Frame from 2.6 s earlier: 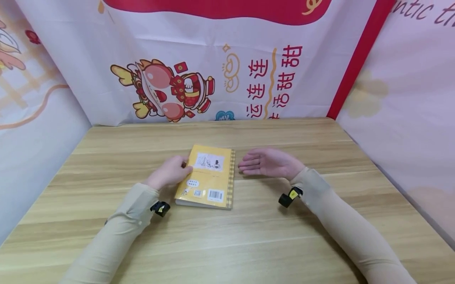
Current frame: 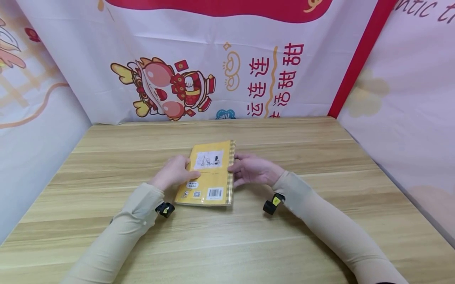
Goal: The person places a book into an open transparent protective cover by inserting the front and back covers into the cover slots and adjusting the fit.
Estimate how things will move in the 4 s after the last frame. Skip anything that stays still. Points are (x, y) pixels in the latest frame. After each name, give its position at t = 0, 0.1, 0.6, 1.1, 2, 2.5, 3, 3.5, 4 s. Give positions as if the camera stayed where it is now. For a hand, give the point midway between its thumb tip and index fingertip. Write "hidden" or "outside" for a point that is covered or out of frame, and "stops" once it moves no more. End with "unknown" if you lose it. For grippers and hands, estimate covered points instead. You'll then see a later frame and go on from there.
yellow book in clear cover: (208, 173) (209, 173) (212, 172) (214, 169) (216, 164) (218, 156) (221, 155) (223, 154) (225, 153)
left hand: (195, 173) (196, 173) (200, 171) (201, 168) (202, 165) (196, 153) stops
right hand: (223, 163) (224, 164) (226, 163) (229, 159) (231, 155) (234, 151) (234, 148) (235, 147) (236, 143)

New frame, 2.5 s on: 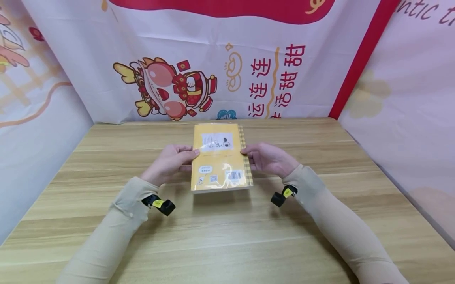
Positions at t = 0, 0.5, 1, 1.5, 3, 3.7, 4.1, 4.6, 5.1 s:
yellow book in clear cover: (220, 155) (222, 155) (224, 154) (226, 153) (217, 146) (216, 143) (219, 143) (222, 141) (225, 138)
left hand: (197, 152) (198, 150) (197, 148) (198, 149) (221, 157) (223, 163) (221, 164) (218, 158) (214, 145)
right hand: (235, 151) (236, 148) (236, 147) (237, 143) (228, 145) (225, 146) (227, 146) (227, 143) (224, 141)

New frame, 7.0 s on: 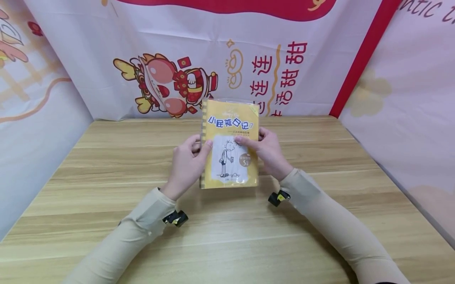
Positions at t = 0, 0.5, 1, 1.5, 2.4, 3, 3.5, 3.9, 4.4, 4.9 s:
yellow book in clear cover: (230, 144) (229, 145) (229, 148) (229, 153) (227, 160) (228, 163) (228, 166) (228, 168) stops
left hand: (210, 141) (207, 142) (207, 145) (205, 148) (202, 155) (203, 162) (203, 165) (203, 168) (204, 170) (204, 172)
right hand: (236, 134) (240, 134) (243, 138) (243, 144) (243, 153) (243, 156) (242, 158) stops

